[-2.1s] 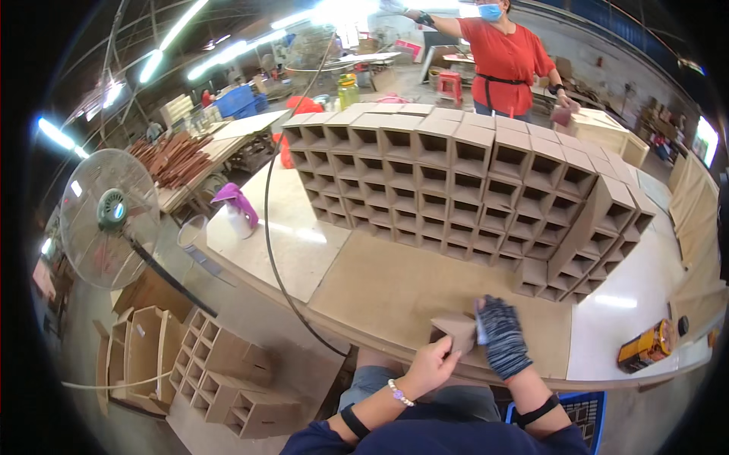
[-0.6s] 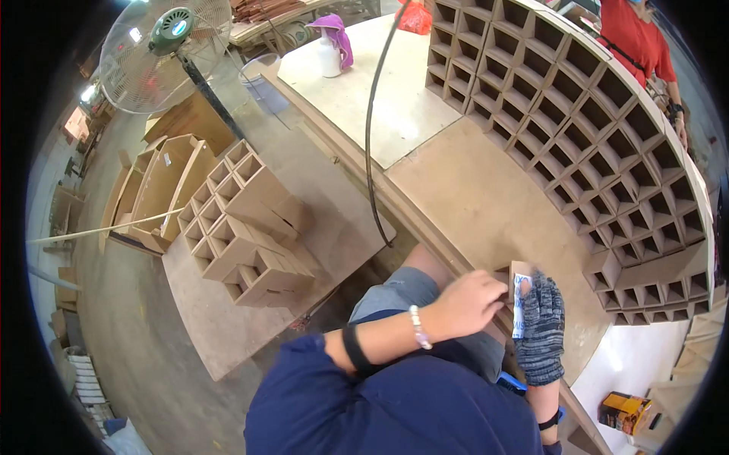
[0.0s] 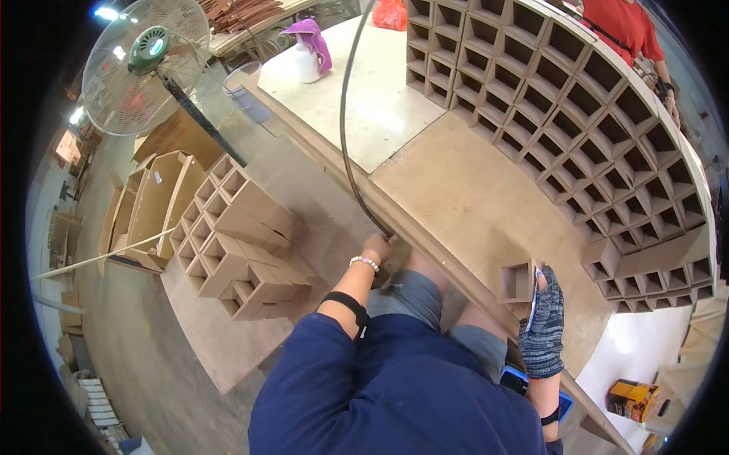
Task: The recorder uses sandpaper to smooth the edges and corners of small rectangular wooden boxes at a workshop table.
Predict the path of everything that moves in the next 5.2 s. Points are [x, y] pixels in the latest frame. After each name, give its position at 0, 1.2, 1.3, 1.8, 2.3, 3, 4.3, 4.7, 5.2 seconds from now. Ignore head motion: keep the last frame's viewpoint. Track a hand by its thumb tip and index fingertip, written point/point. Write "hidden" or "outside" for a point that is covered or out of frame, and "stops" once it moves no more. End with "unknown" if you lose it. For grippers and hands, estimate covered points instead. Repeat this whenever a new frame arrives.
sandpaper sheet: [535, 296] [536, 292] [539, 289] [568, 307] hidden hidden hidden hidden [557, 302]
black hose: [345, 142] [225, 80] [264, 87] [240, 78] [233, 60] [281, 28] [314, 53] stops
white spray bottle: [308, 64] [308, 64] [308, 64] [308, 64] [308, 64] [308, 64] [308, 64] [333, 74] [342, 80]
purple cloth: [311, 40] [311, 40] [311, 40] [311, 40] [311, 40] [311, 40] [389, 58] [399, 52] [321, 30]
left hand: [395, 242]/[389, 241] [247, 88]/[243, 89] [251, 104]/[252, 107] [271, 112]/[258, 124] [228, 83]/[227, 87] [243, 44]/[243, 42] [378, 80]/[392, 63] [375, 64]/[375, 61] [338, 45]/[333, 50]
right hand: [537, 304]/[540, 272] [532, 296]/[539, 268] [533, 284]/[539, 264] [538, 301]/[564, 274] [556, 291]/[574, 273] [562, 294]/[576, 275] [537, 313]/[552, 294] [537, 310]/[550, 293] [536, 311]/[552, 286]

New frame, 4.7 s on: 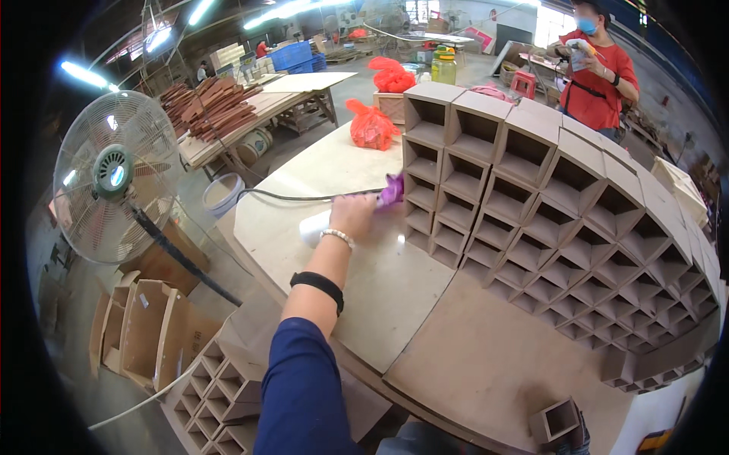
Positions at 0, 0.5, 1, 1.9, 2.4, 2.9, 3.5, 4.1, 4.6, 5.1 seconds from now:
small open wooden box: [556, 423] [556, 423] [556, 423] [556, 423] [556, 423] [556, 423] [529, 418] [529, 404] [526, 405] [546, 412]
sandpaper sheet: hidden [580, 420] [579, 418] [579, 411] [586, 407] [591, 433] [596, 437] [564, 415] [572, 412] [580, 410]
white spray bottle: [318, 227] [331, 249] [325, 247] [324, 254] stops
purple cloth: [391, 191] [297, 185] [300, 207] [306, 215] stops
left hand: [364, 207]/[363, 203] [320, 202]/[315, 204] [317, 200]/[315, 202] [297, 235]/[309, 235] [460, 373]/[456, 356] [512, 436]/[517, 423] [531, 437]/[530, 429] [524, 421]/[521, 420] [533, 409]/[541, 397] [547, 433]/[543, 432]
right hand: [561, 435]/[572, 411] [560, 433]/[574, 408] [559, 437]/[572, 410] [563, 417]/[568, 395] [571, 422]/[573, 406] [580, 443]/[586, 432] [603, 441]/[595, 425] [562, 410]/[569, 393] [538, 434]/[563, 411] [578, 423]/[587, 406]

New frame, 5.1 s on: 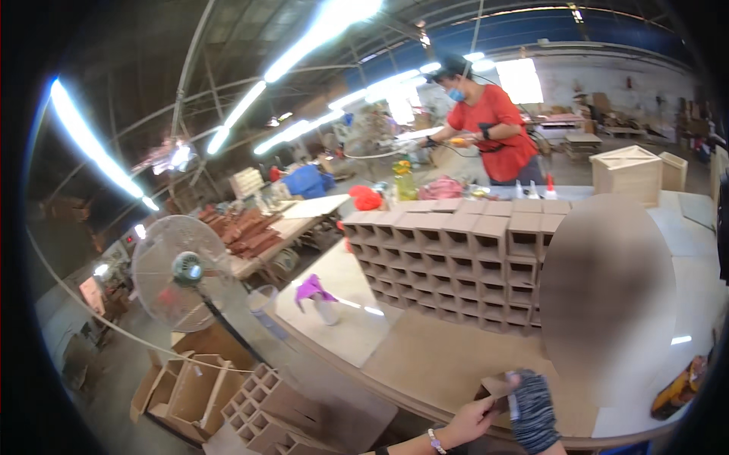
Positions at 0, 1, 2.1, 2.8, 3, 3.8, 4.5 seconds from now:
small open wooden box: [496, 392] [492, 397] [494, 395] [498, 399] [479, 402] [500, 397] [485, 397]
sandpaper sheet: [514, 380] [545, 386] [528, 389] [535, 388] [500, 408] [550, 377] [514, 396]
left hand: [499, 409]/[493, 408] [491, 414]/[485, 418] [494, 410]/[489, 410] [493, 414]/[493, 412] [492, 414]/[491, 411] [495, 402]/[497, 397] [485, 417]/[481, 414]
right hand: [521, 393]/[519, 375] [539, 390]/[540, 373] [524, 390]/[521, 376] [535, 387]/[529, 368] [505, 404]/[501, 383] [551, 384]/[543, 364] [510, 399]/[510, 381]

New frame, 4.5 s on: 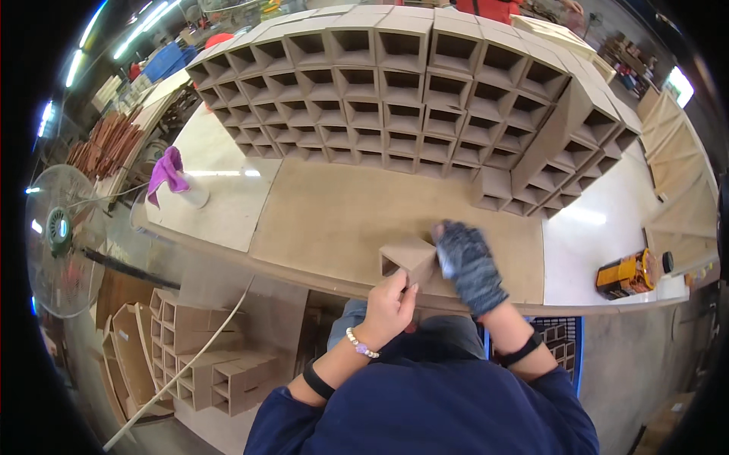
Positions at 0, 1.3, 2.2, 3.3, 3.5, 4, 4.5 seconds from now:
small open wooden box: [408, 260] [412, 281] [399, 276] [383, 269] [391, 280] [397, 263] [391, 251]
sandpaper sheet: [444, 256] [449, 254] [447, 253] [422, 250] [447, 233] [454, 224] [431, 241]
left hand: [415, 287]/[409, 284] [391, 263]/[407, 263] [374, 290]/[385, 266] [362, 269]/[390, 250] [367, 274]/[398, 257] [362, 269]/[384, 251] [375, 277]/[380, 250]
right hand: [440, 260]/[434, 237] [439, 259]/[428, 240] [443, 259]/[428, 236] [420, 273]/[403, 252] [440, 245]/[431, 220] [457, 231]/[450, 200] [431, 247]/[430, 218]

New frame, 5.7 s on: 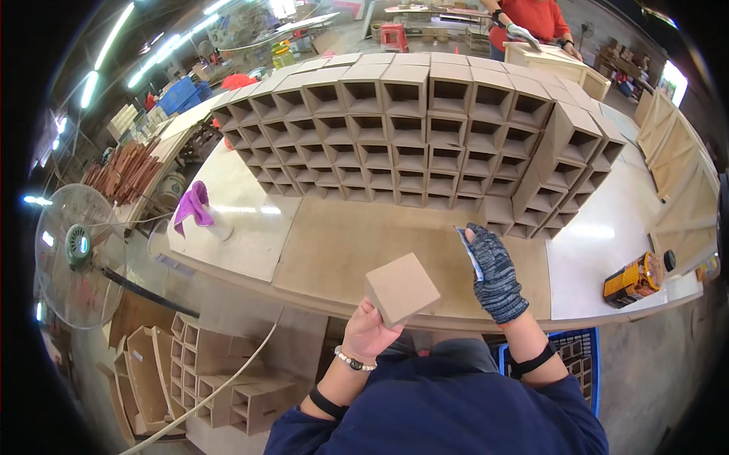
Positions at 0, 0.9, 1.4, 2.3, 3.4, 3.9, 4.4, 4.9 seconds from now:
small open wooden box: [402, 289] [386, 337] [238, 424] [229, 406] stops
sandpaper sheet: [470, 253] [458, 237] [452, 282] [473, 290] [406, 271] [390, 263] [384, 262] hidden
cream cable: [222, 387] [222, 387] [222, 387] [167, 432] [84, 290] [112, 290] stops
left hand: [374, 312]/[388, 283] [378, 342]/[363, 339] [247, 433]/[243, 431] [255, 350]/[238, 341] [101, 259]/[105, 254] [156, 261]/[163, 266] [134, 246]/[137, 246] [146, 259]/[154, 266]
right hand: [474, 260]/[466, 232] [464, 249]/[453, 231] [466, 290]/[453, 272] [481, 302]/[473, 280] [413, 287]/[410, 262] [393, 274]/[393, 254] [387, 270]/[388, 251] unknown

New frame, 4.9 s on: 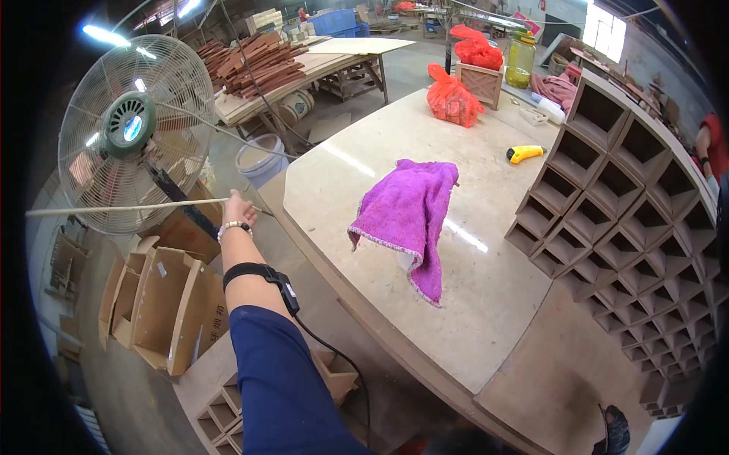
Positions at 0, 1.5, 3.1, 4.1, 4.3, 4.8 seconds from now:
sandpaper sheet: hidden [620, 452] [613, 443] [613, 436] [616, 444] [608, 432]
cream cable: [165, 205] [89, 403] stops
small open wooden box: hidden [311, 405] [352, 412] [299, 364] [288, 364] [286, 366]
left hand: [232, 186]/[238, 199] [413, 361]/[413, 352] [325, 421]/[353, 406] [274, 384]/[286, 369] [264, 389]/[277, 367] [265, 379]/[283, 366]

